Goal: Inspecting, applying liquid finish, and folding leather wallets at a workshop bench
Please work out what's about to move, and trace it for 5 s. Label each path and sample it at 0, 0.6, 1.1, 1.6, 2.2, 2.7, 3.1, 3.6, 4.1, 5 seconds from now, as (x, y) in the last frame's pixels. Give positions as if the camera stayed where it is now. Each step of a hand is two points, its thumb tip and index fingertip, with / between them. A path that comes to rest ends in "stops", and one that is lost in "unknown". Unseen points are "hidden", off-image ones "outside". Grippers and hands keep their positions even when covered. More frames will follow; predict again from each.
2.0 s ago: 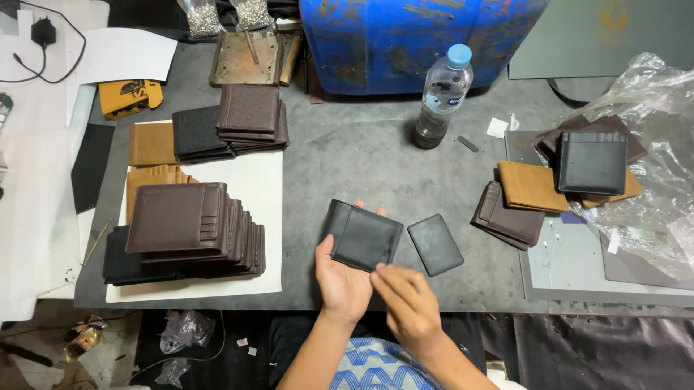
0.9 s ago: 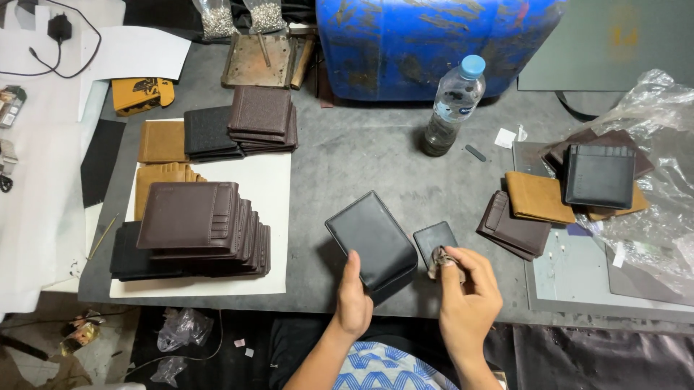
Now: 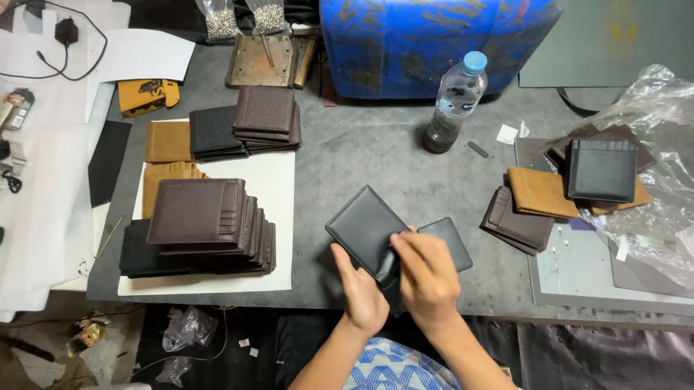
black leather bifold wallet: (367, 231) (377, 239) (383, 234) (382, 251) (384, 248) (374, 248) (380, 239) (380, 260) (385, 254) (361, 235)
small stained rag: (397, 247) (401, 234) hidden hidden hidden hidden hidden hidden hidden (422, 249)
left hand: (336, 247)/(396, 225) (349, 239)/(399, 214) (335, 233)/(391, 201) (344, 237)/(389, 204) (332, 234)/(404, 213) (319, 227)/(384, 198) (335, 232)/(403, 210) (337, 220)/(386, 209) (327, 195)/(370, 191) (307, 213)/(342, 188)
right hand: (405, 250)/(396, 238) (410, 241)/(403, 231) (375, 283)/(370, 262) (394, 228)/(387, 219) (383, 271)/(367, 261) (374, 297)/(364, 285) (376, 252)/(367, 242) (398, 216)/(388, 212) (405, 205)/(399, 203) (438, 247)/(428, 250)

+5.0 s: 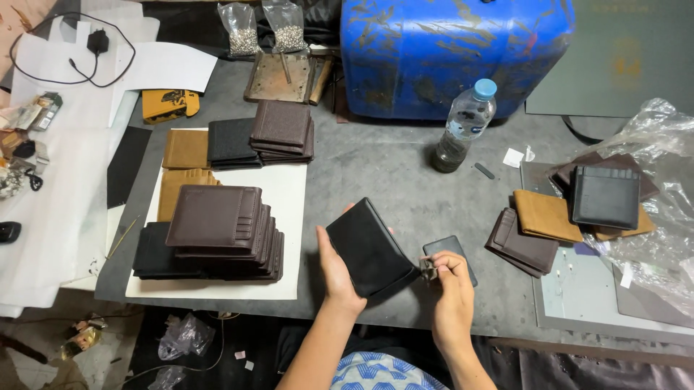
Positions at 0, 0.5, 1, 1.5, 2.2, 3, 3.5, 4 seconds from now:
black leather bifold wallet: (369, 251) (370, 281) (374, 257) (367, 267) (371, 264) (346, 251) (361, 251) (355, 271)
small stained rag: (428, 268) (429, 272) (429, 276) (430, 280) (471, 209) (530, 108) (487, 99) (520, 186)
clear plastic bottle with blue cap: (464, 128) (464, 128) (464, 128) (464, 128) (464, 128) (464, 128) (460, 130) (456, 182)
left hand: (318, 226)/(352, 204) (335, 234)/(339, 209) (346, 223)/(383, 215) (335, 230)/(387, 223) (355, 248)/(392, 226) (327, 226)/(366, 227) (340, 224)/(379, 223) (331, 243)/(374, 243)
right hand: (444, 267)/(434, 269) (430, 285)/(424, 275) (403, 285)/(392, 284) (424, 282)/(424, 270) (412, 282)/(403, 289) (534, 108)/(530, 94) (476, 97)/(487, 82) (531, 178)/(533, 174)

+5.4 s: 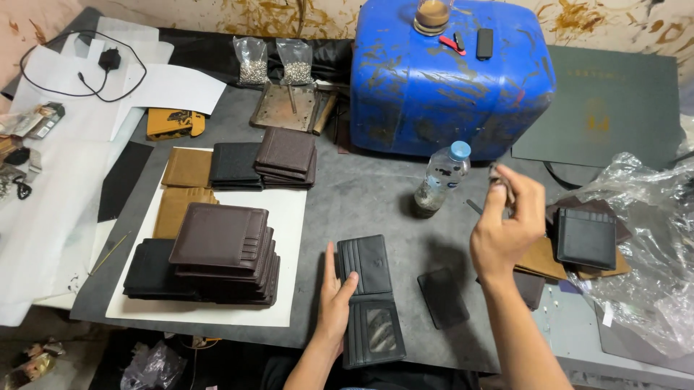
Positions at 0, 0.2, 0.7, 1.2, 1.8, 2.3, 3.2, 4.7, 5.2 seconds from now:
black leather bifold wallet: (369, 299) (375, 307) (378, 324) (386, 339) (385, 334) (387, 331) (379, 310) (385, 287) (376, 288)
small stained rag: (500, 183) (425, 254) (406, 308) (428, 290) (427, 281) (427, 274) (394, 307) (415, 304) (400, 331)
left hand: (354, 272)/(330, 244) (364, 278)/(352, 244) (375, 294)/(374, 256) (388, 304)/(393, 265) (389, 299)/(397, 263) (395, 296)/(402, 261) (373, 277)/(364, 248) (367, 278)/(398, 291) (360, 274)/(392, 291)
right hand: (503, 184)/(501, 167) (425, 258)/(420, 244) (411, 330)/(406, 312) (443, 299)/(430, 284) (410, 339)/(398, 323) (439, 289)/(426, 270) (405, 329)/(392, 309) (420, 305)/(410, 298) (411, 333)/(399, 318)

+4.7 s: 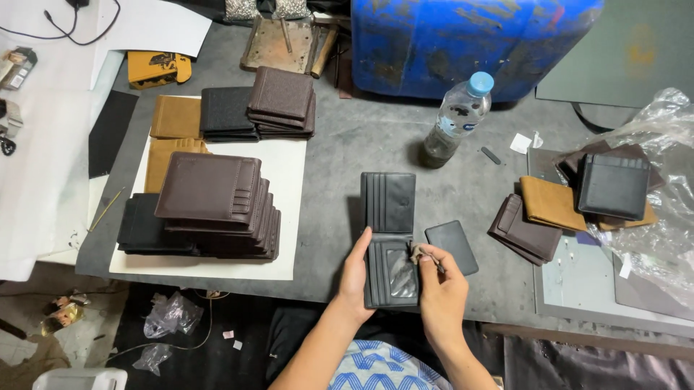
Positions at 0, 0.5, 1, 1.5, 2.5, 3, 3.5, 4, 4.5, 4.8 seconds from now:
black leather bifold wallet: (389, 238) (380, 239) (351, 224) (365, 223) (400, 254) (399, 250) (389, 247) (393, 253) (379, 242) (369, 233)
small stained rag: (421, 256) (404, 282) (402, 272) (396, 269) (385, 263) (390, 261) (385, 285) (399, 265) (376, 285) (372, 289)
left hand: (371, 230)/(403, 242) (363, 226)/(397, 243) (329, 224)/(367, 214) (335, 227)/(387, 218) (374, 241)/(417, 254) (371, 237)/(416, 246) (365, 236)/(414, 250) (369, 239)/(409, 254) (352, 233)/(401, 242) (339, 227)/(392, 231)
right hand: (426, 257)/(416, 249) (416, 284)/(404, 269) (412, 278)/(407, 261) (395, 291)/(396, 285) (395, 264)/(387, 252) (398, 261)/(391, 252) (396, 285)/(383, 277) (405, 266)/(398, 254) (385, 288)/(375, 275) (383, 285)/(371, 277)

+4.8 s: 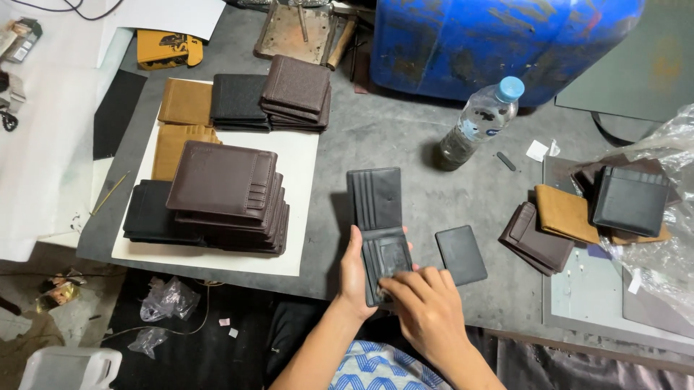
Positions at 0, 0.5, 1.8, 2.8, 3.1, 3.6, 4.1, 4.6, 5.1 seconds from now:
black leather bifold wallet: (381, 233) (388, 238) (381, 239) (396, 271) (406, 279) (396, 270) (401, 277) (417, 301) (417, 300)
small stained rag: (384, 291) (381, 305) (394, 277) (449, 298) (425, 275) (397, 255) (392, 272) (407, 237) (403, 242)
left hand: (351, 225)/(404, 232) (348, 231)/(409, 238) (358, 236)/(409, 233) (360, 216)/(390, 199) (374, 227)/(404, 210) (375, 239)/(408, 222) (363, 225)/(400, 209) (390, 241)/(414, 235) (382, 238)/(421, 224)
right hand: (396, 288)/(384, 279) (389, 301)/(377, 291) (401, 278)/(393, 266) (447, 294)/(435, 286) (423, 273)/(417, 261) (403, 256)/(399, 252) (398, 275)/(393, 266) (421, 243)/(411, 233) (413, 241)/(405, 232)

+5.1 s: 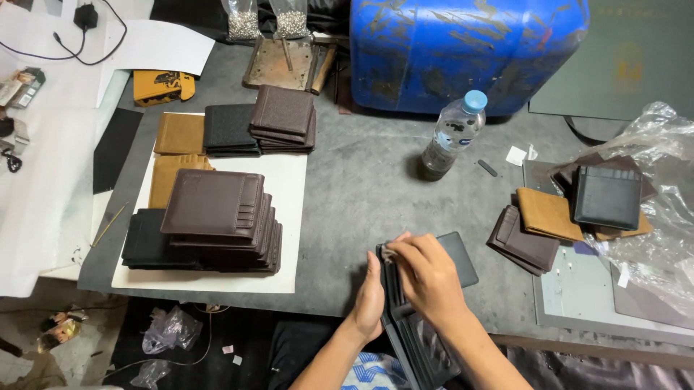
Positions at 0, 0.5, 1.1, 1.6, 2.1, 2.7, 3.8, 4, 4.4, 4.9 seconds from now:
black leather bifold wallet: (408, 310) (391, 290) (388, 288) (396, 306) (378, 290) (389, 276) (395, 285) (389, 277) (416, 274) (418, 276)
small stained rag: (389, 253) (378, 295) (377, 286) (393, 251) (394, 295) hidden (469, 223) (458, 249) (476, 257) hidden
left hand: (370, 251)/(407, 236) (350, 243)/(389, 225) (345, 237)/(385, 220) (357, 245)/(399, 232) (335, 239)/(371, 218) (327, 266)/(331, 222) (384, 250)/(384, 212) (382, 240)/(389, 210) (431, 262)/(422, 212) (428, 249)/(424, 219)
right hand: (399, 252)/(391, 244) (386, 294)/(381, 292) (381, 288)/(378, 280) (402, 252)/(394, 239) (399, 296)/(390, 292) (458, 285)/(448, 280) (470, 218)/(468, 214) (458, 245)/(453, 233) (478, 259)/(474, 245) (447, 275)/(439, 254)

